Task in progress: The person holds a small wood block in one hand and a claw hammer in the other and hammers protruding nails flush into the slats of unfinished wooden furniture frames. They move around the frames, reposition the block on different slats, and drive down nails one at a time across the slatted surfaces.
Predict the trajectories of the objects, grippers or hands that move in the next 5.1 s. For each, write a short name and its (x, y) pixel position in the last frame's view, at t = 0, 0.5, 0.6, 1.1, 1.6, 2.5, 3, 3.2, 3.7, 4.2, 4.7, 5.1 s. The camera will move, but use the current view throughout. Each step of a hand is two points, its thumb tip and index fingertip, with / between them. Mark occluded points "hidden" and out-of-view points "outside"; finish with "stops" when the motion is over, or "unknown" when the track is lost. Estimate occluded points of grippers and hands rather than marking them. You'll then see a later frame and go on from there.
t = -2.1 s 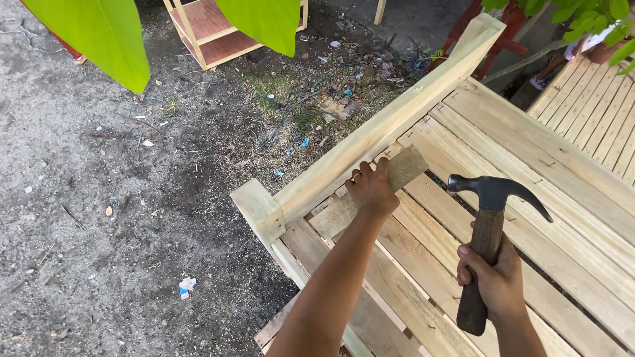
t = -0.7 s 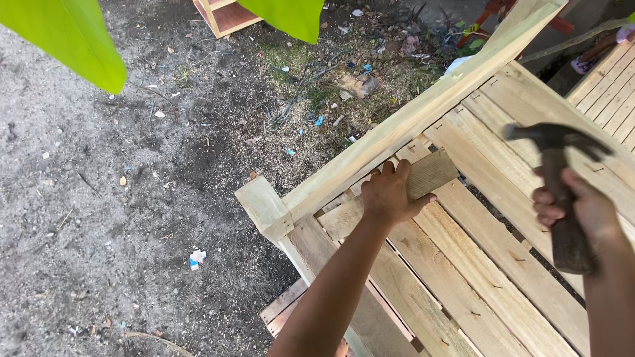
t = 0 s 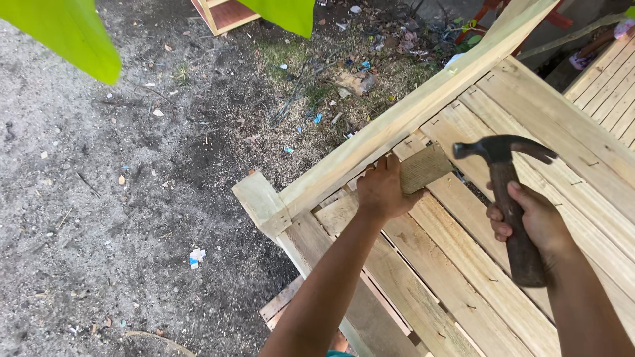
claw hammer with wooden handle: (506, 188) (481, 252) (464, 251) (386, 244) (338, 244) (360, 245) (365, 241) (339, 235) (345, 238) (349, 237) (389, 254) (460, 294)
left hand: (426, 197)/(390, 162) (416, 197)/(390, 163) (410, 198)/(388, 158) (347, 254)/(350, 232) (255, 208)/(254, 197) (261, 201)/(266, 196) (261, 201)/(264, 196) (259, 199)/(262, 194) (259, 198)/(263, 191) (258, 198)/(262, 192) (263, 201)/(263, 186) (402, 219)/(404, 191)
right hand: (511, 185)/(487, 189) (477, 261)/(471, 260) (458, 265)/(451, 260) (377, 259)/(382, 260) (333, 258)/(348, 248) (349, 262)/(361, 256) (345, 258)/(362, 251) (333, 250)/(349, 245) (338, 251)/(355, 249) (337, 252)/(354, 250) (377, 253)/(380, 265) (434, 297)/(444, 297)

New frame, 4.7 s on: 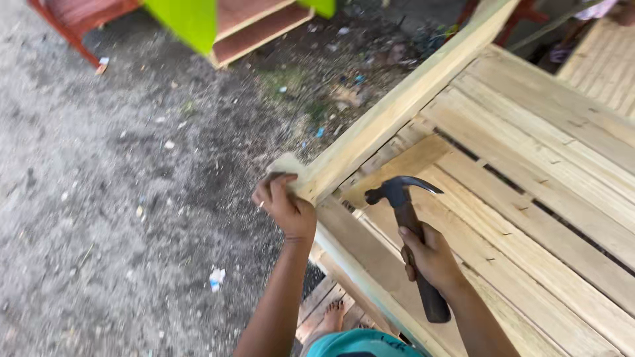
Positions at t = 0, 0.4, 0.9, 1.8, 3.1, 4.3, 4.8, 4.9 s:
claw hammer with wooden handle: (410, 228) (482, 258) (544, 326) outside outside (493, 235) (341, 219) (335, 214)
small wood block: (395, 171) (395, 171) (401, 193) outside outside (415, 206) (406, 207) (406, 207)
left hand: (291, 192)/(290, 178) (417, 199)/(415, 172) (413, 198)/(395, 173) outside outside (434, 220)/(402, 184) (298, 223)/(283, 220) (308, 222)/(271, 221)
right hand: (399, 228)/(403, 240) (458, 264)/(467, 263) (514, 322)/(521, 319) outside outside (468, 245)/(474, 233) (336, 225)/(349, 225) (330, 223)/(344, 222)

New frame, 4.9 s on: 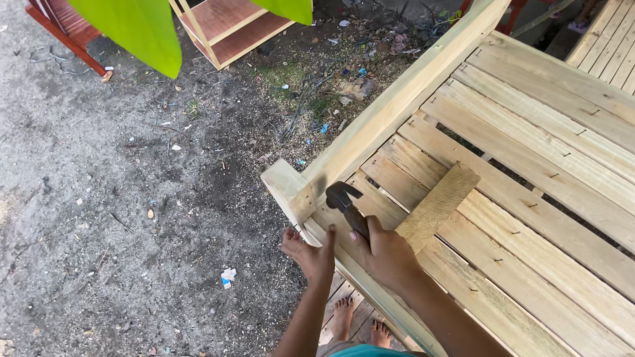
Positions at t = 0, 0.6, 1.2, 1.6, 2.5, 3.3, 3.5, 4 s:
claw hammer with wooden handle: (358, 223) (349, 222) (440, 238) (590, 322) outside outside outside outside
small wood block: (433, 212) (433, 212) (433, 212) (426, 224) (515, 279) (530, 293) stops
left hand: (329, 229)/(293, 229) (341, 233)/(321, 226) (379, 232)/(362, 214) (446, 232)/(425, 183) (533, 304)/(505, 254) (564, 317)/(531, 263) (559, 310)/(534, 266) (558, 312)/(533, 269)
right hand: (354, 234)/(368, 231) (343, 235)/(361, 233) (431, 244)/(434, 253) (556, 323)/(568, 330) outside outside outside outside

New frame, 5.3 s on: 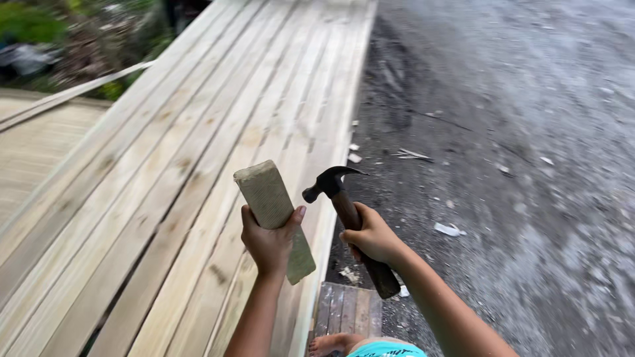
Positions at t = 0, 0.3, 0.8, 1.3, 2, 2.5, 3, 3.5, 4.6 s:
claw hammer with wooden handle: (348, 216) (415, 221) (439, 239) (386, 215) (161, 310) (136, 287) (48, 285) outside (288, 344)
small wood block: (275, 220) (344, 213) (384, 234) (320, 228) outside outside outside outside outside
left hand: (303, 208)/(269, 208) (374, 207)/(342, 196) (413, 232)/(385, 216) (347, 216)/(317, 210) outside outside outside outside outside
right hand: (340, 234)/(340, 212) (404, 237)/(410, 214) (420, 254)/(428, 236) (375, 235)/(374, 216) (166, 332)/(154, 324) (144, 310)/(128, 300) (23, 293)/(59, 287) outside (307, 334)/(285, 331)

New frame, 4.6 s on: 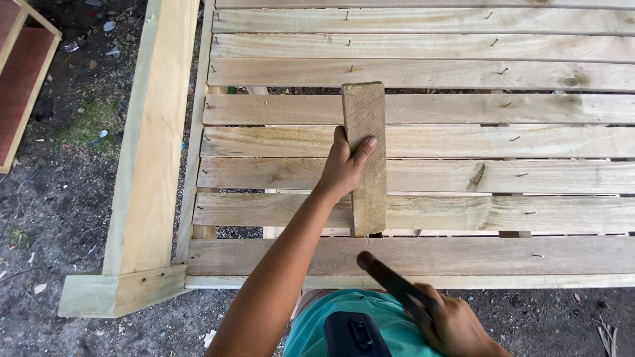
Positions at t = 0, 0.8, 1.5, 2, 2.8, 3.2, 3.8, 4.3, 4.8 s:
claw hammer with wooden handle: (402, 290) (424, 282) (434, 251) (444, 229) (411, 230) (398, 220) (372, 230) (387, 257) (432, 252)
small wood block: (366, 159) (366, 157) (365, 158) (286, 131) (300, 149) stops
left hand: (373, 137)/(361, 135) (373, 139)/(361, 135) (372, 139)/(361, 133) (261, 115)/(251, 117) (366, 243)/(355, 197) (342, 226)/(342, 205) (318, 209)/(323, 188) (321, 216)/(332, 202) (364, 254)/(369, 234)
right hand: (417, 311)/(413, 285) (424, 280)/(414, 298) (425, 260)/(431, 261) (436, 231)/(431, 236) (448, 239)/(436, 227) (429, 231)/(436, 214) (369, 251)/(366, 244) (390, 271)/(383, 262) (443, 256)/(447, 247)

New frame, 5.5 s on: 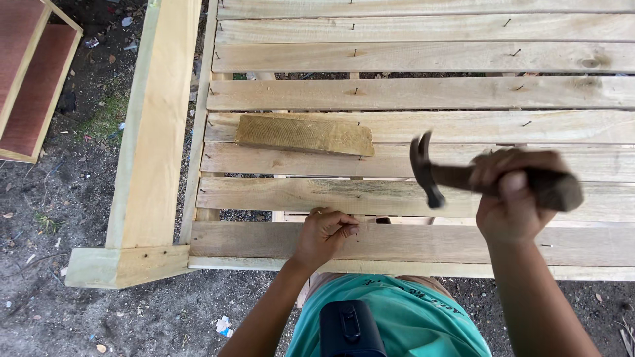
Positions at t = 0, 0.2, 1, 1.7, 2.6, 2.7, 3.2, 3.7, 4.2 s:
claw hammer with wooden handle: (471, 178) (488, 169) (446, 210) (434, 260) (452, 286) (413, 268) (409, 266) (413, 252) (385, 273)
left hand: (356, 229)/(355, 224) (356, 229)/(354, 225) (359, 244)/(357, 241) (360, 244)/(352, 228) (339, 204)/(332, 175) (338, 205)/(331, 176) (337, 205)/(330, 176) (329, 204)/(325, 176) (325, 206)/(322, 178)
right hand: (503, 177)/(503, 177) (550, 178)/(544, 172) (441, 209)/(424, 213) (423, 279)/(435, 270) (426, 293)/(430, 281) (403, 288)/(404, 266) (410, 288)/(416, 271) (407, 273)/(414, 268) (388, 290)/(400, 273)

